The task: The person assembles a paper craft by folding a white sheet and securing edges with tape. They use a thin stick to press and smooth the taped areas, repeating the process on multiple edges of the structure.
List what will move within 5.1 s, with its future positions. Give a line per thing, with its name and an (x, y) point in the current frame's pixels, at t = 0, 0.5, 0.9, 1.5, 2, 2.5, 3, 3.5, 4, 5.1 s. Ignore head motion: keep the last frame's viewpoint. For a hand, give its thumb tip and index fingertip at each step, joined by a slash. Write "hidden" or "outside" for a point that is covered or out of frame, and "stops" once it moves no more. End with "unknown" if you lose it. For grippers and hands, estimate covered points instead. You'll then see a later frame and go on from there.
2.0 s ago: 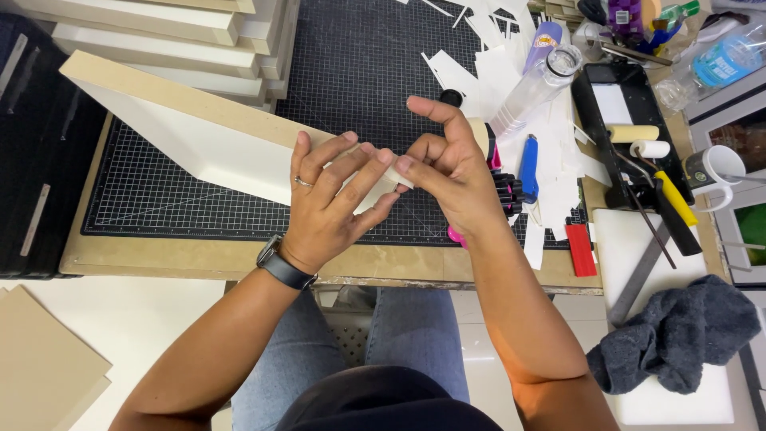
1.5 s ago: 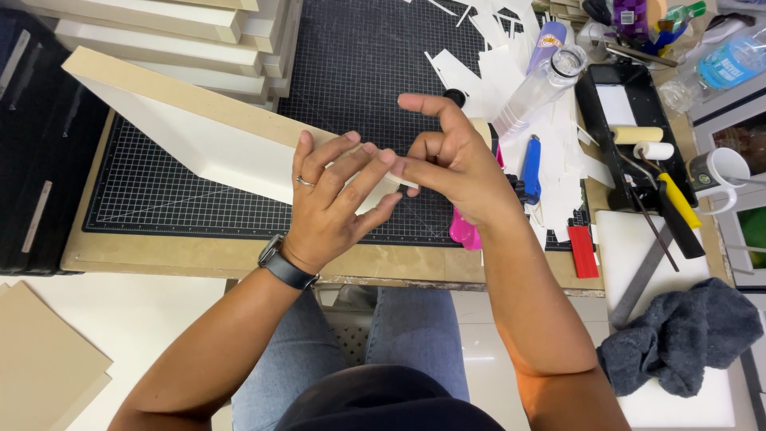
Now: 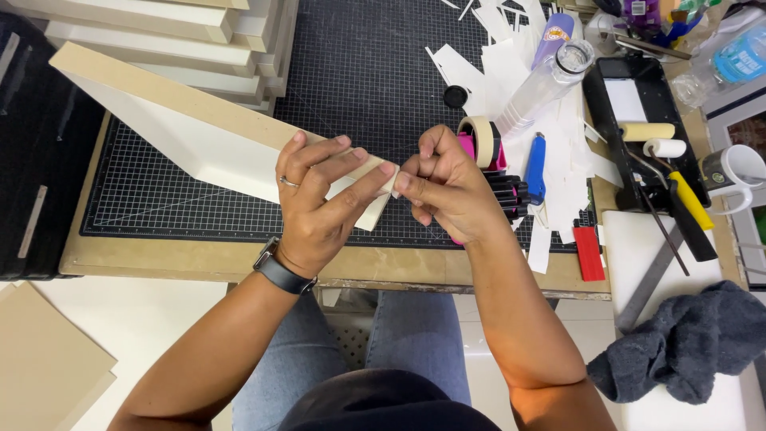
beige and white cardboard box lid: (224, 136) (227, 141) (229, 142) (277, 148) (293, 142) (247, 140) (245, 136) (246, 134) (236, 137) (249, 143)
red plastic scraper: (589, 254) (589, 254) (589, 254) (591, 243) (592, 238) (528, 190) (436, 171) (451, 190) (425, 143) (586, 220)
piece of masking tape: (391, 180) (388, 176) (387, 176) (395, 171) (401, 160) (399, 165) (399, 159) (401, 151) (393, 154) (399, 152)
left hand: (385, 180)/(389, 169) (384, 181)/(390, 168) (384, 180)/(391, 166) (392, 172)/(404, 156) (391, 153)/(403, 143) (386, 156)/(404, 140) (391, 148)/(404, 129) (396, 141)/(405, 121) (388, 139)/(357, 88) (261, 124)/(297, 65)
right hand: (399, 179)/(426, 157) (408, 170)/(404, 168) (386, 186)/(395, 171) (571, 227)/(581, 226) (582, 246)/(604, 244) (505, 195)/(522, 183) (417, 175)/(427, 164) (426, 191)/(442, 182) (438, 146)/(428, 111) (578, 229)/(616, 215)

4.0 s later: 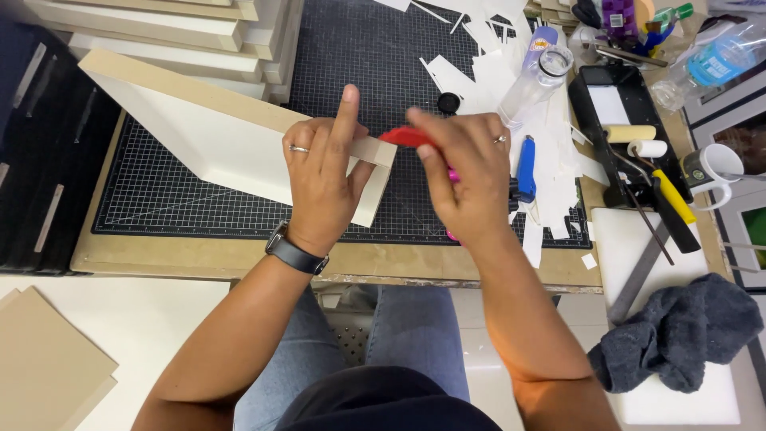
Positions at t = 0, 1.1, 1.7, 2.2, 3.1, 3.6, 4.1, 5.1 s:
beige and white cardboard box lid: (239, 136) (250, 146) (300, 159) (324, 157) (304, 171) (261, 159) (243, 163) (244, 164)
red plastic scraper: (408, 138) (571, 223) (570, 231) stops
long thin brown brush: (643, 213) (643, 213) (643, 213) (643, 213) (655, 200) (665, 191) (573, 244) (540, 240)
left hand: (378, 140)/(348, 92) (261, 129)/(295, 75) (304, 68)/(278, 28) (422, 267)/(458, 205) (395, 206)/(408, 159) (404, 212)/(405, 176) (408, 210)/(414, 165) (409, 212)/(416, 164)
right hand: (422, 144)/(412, 112) (564, 232)/(599, 218) (309, 286)/(307, 272) (439, 242)/(431, 230) (680, 210)/(663, 206) (687, 190)/(670, 194) (602, 256)/(573, 242) (548, 241)/(521, 233)

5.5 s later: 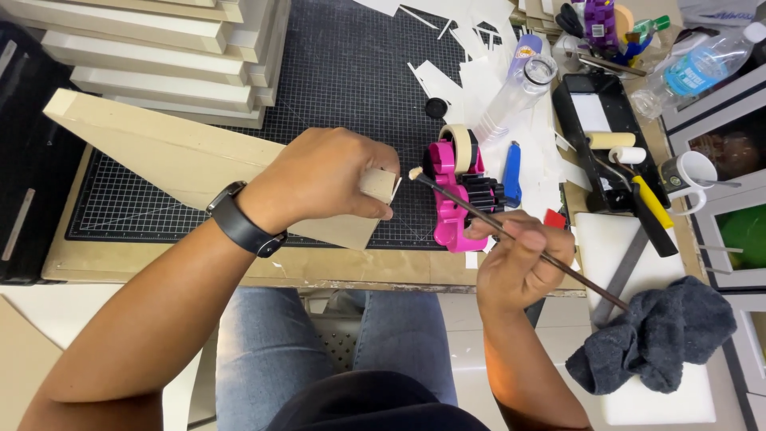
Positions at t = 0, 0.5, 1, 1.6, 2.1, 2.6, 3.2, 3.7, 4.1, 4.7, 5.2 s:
beige and white cardboard box lid: (215, 166) (217, 166) (246, 171) (219, 166) (297, 150) (367, 122) (354, 115) (348, 116) (350, 114) stops
long thin brown brush: (518, 242) (509, 268) (649, 217) (625, 224) stops
left hand: (386, 215)/(393, 168) (385, 216)/(395, 171) (381, 231)/(380, 194) (365, 219)/(348, 172) (393, 251)/(406, 208) (397, 206)/(440, 152) (396, 198)/(414, 158) (393, 196)/(413, 153) (394, 194)/(414, 153) stops
right hand: (538, 241)/(511, 231) (528, 270)/(494, 262) (661, 215)/(648, 214) (565, 225)/(567, 235) (420, 249)/(422, 238) (417, 216)/(423, 210) (393, 202)/(395, 193) (389, 198)/(389, 190) stops

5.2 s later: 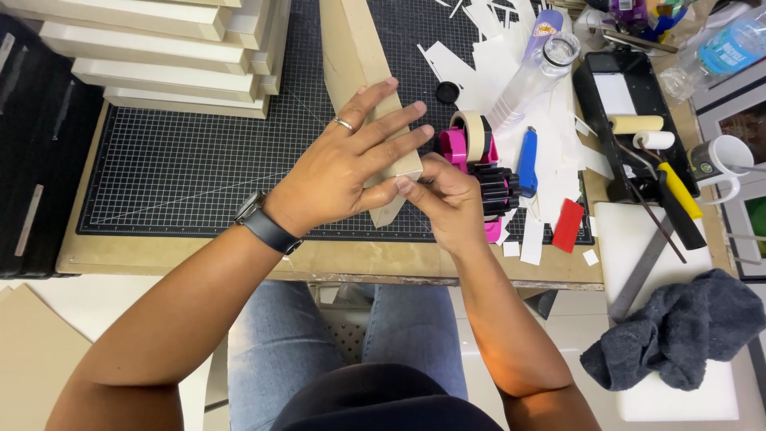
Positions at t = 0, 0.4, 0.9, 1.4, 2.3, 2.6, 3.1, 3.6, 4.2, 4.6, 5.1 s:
beige and white cardboard box lid: (365, 96) (367, 94) (373, 89) (377, 86) (373, 87) (370, 87) (360, 87) (360, 88) stops
piece of masking tape: hidden hidden hidden hidden (499, 199) (500, 190) (424, 162) (424, 161) (424, 163) (423, 171) (419, 167)
left hand: (411, 179)/(429, 132) (413, 178)/(432, 129) (414, 174)/(434, 129) (420, 173)/(441, 129) (421, 170)/(440, 125) (424, 173)/(441, 127) (422, 172)/(438, 126) (423, 168)/(440, 126) (422, 169)/(440, 125) (423, 170)/(444, 132) (403, 162)/(434, 139)
right hand: (401, 183)/(401, 177) (406, 185)/(406, 180) (523, 164)/(514, 172) (528, 161)/(506, 167) (503, 196)/(509, 197) (505, 189)/(510, 188) (433, 157)/(460, 134) (433, 157)/(466, 140) (431, 154)/(465, 138) (432, 157)/(461, 140) (425, 176)/(458, 158)

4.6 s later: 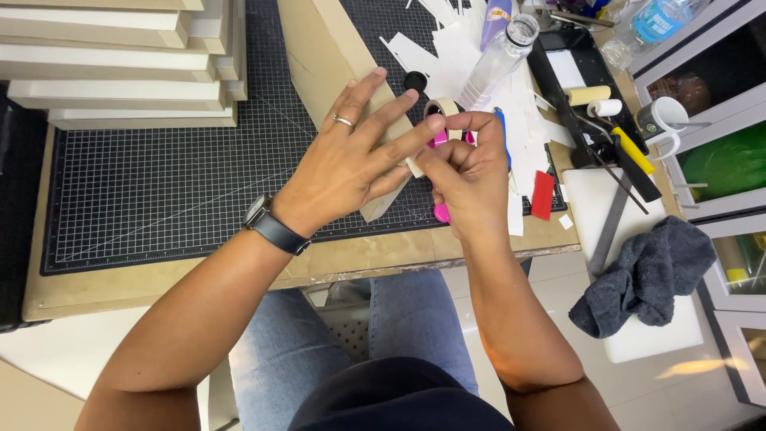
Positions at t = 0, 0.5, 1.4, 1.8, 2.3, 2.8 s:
left hand: (413, 163)/(435, 124) (400, 158)/(425, 131) stops
right hand: (422, 150)/(448, 130) (418, 169)/(446, 147) (414, 167)/(442, 154) (412, 166)/(443, 154) (413, 165)/(440, 148) (405, 185)/(412, 166)

